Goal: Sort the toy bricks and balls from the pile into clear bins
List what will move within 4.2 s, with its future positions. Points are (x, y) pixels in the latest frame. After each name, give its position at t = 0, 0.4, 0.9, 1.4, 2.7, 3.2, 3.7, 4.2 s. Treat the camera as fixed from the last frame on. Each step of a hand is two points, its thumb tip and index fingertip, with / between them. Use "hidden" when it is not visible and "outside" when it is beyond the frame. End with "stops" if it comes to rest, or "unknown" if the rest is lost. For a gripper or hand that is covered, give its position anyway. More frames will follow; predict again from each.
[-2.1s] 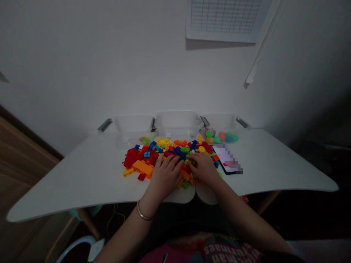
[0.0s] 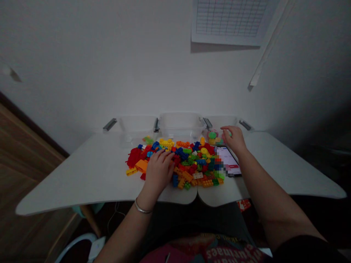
small red toy wheel: hidden hidden hidden hidden (232, 124) (225, 129) hidden hidden
light blue toy wheel: (150, 154) (150, 154) (150, 154) (150, 154) (150, 154) (150, 154) (150, 154) (155, 148)
left hand: (172, 162)/(174, 154) (159, 157)/(159, 151) (160, 157)/(159, 152) (158, 153)/(156, 152) (148, 153)/(146, 149) (149, 155)/(147, 152) (149, 155)/(148, 152) (153, 151)/(152, 148)
right hand: (224, 130)/(220, 129) (209, 150)/(204, 148) (193, 164)/(188, 162) (193, 165)/(188, 160) (231, 125)/(232, 124) (228, 129)/(223, 129) (227, 130)/(222, 130) (228, 128)/(227, 124)

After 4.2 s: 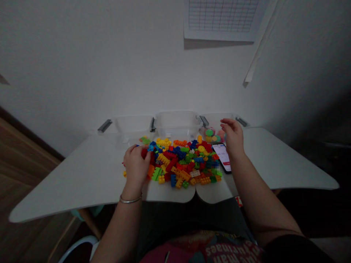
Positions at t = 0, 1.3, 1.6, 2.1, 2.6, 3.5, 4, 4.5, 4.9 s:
light blue toy wheel: (150, 148) (218, 119) (219, 125) hidden hidden hidden hidden hidden hidden
dark blue wheeled brick: (179, 152) (179, 152) (179, 152) (179, 152) (179, 152) (179, 152) (183, 153) (182, 151) (177, 140)
left hand: (149, 151)/(148, 148) (173, 162)/(173, 154) (171, 162)/(171, 155) (169, 162)/(169, 154) (172, 160)/(172, 152) (178, 155)/(181, 147) (177, 154)/(183, 148) (178, 153)/(180, 148) (177, 144)/(177, 141)
right hand: (223, 125)/(222, 121) (216, 120)/(219, 117) (221, 126)/(216, 125) (216, 128)/(215, 129) (206, 147)/(204, 139) (198, 164)/(196, 159) stops

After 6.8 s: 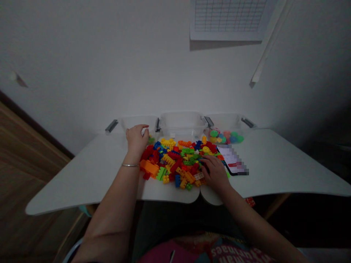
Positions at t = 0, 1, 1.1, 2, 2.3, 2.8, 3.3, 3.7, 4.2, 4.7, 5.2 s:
light blue brick with dark blue wheels: (159, 146) (158, 145) (158, 145) (160, 145) (160, 146) (160, 143) (155, 135) (147, 120) (148, 128) (150, 137) (150, 137)
left hand: (147, 129)/(148, 127) (158, 147)/(159, 142) (156, 146)/(158, 143) (155, 146)/(155, 141) (154, 146)/(158, 139) (156, 148)/(156, 143) (155, 140)/(148, 137) (142, 125)/(135, 124) (147, 127)/(144, 125) (146, 128)/(147, 129) (167, 132)/(170, 131)

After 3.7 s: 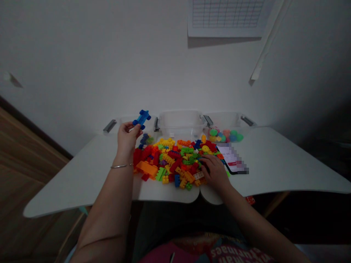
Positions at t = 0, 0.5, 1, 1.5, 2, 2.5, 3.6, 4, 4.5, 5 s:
light blue brick with dark blue wheels: (141, 120) (144, 128) (145, 138) stops
yellow wheeled brick: (167, 142) (167, 142) (167, 142) (167, 142) hidden hidden (161, 135) (144, 123) (144, 131) (146, 133)
left hand: (139, 125)/(132, 124) (145, 127)/(142, 125) (144, 128)/(145, 129) (166, 132)/(169, 130) (170, 142)/(174, 139) (168, 143)/(174, 141) (160, 136)/(158, 133) (144, 125)/(138, 123) (141, 129)/(140, 125) (143, 129)/(143, 129)

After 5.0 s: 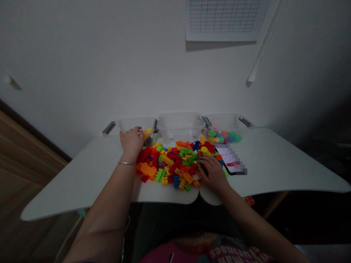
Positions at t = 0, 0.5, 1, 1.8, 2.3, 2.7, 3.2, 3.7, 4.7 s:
orange wheeled brick: (183, 145) (183, 145) (183, 145) (184, 146) (174, 137) (138, 122) (146, 140) (143, 143) (143, 143)
left hand: (142, 131)/(142, 130) (178, 145)/(180, 142) (181, 146)/(184, 141) (180, 145)/(180, 145) (170, 141)/(172, 139) (136, 127)/(137, 125) (141, 132)/(140, 136) (140, 132)/(142, 128) (145, 156)/(141, 156)

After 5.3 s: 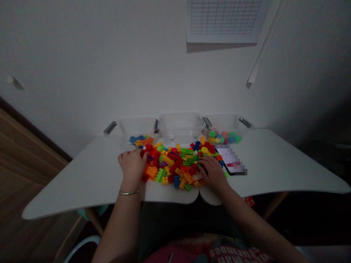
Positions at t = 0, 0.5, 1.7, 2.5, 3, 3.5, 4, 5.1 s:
red wheeled brick: (149, 151) (150, 152) (149, 137) (147, 135) (149, 138) (149, 138) (149, 138) hidden
large red toy car base: (126, 158) (122, 167) (122, 167) hidden hidden hidden (129, 157) (140, 140)
left hand: (146, 153)/(143, 154) (147, 152)/(149, 150) (150, 141)/(146, 137) (143, 131)/(143, 132) (143, 130)/(145, 130) (134, 146)/(133, 146) (133, 156)/(131, 155) (138, 138)/(131, 129)

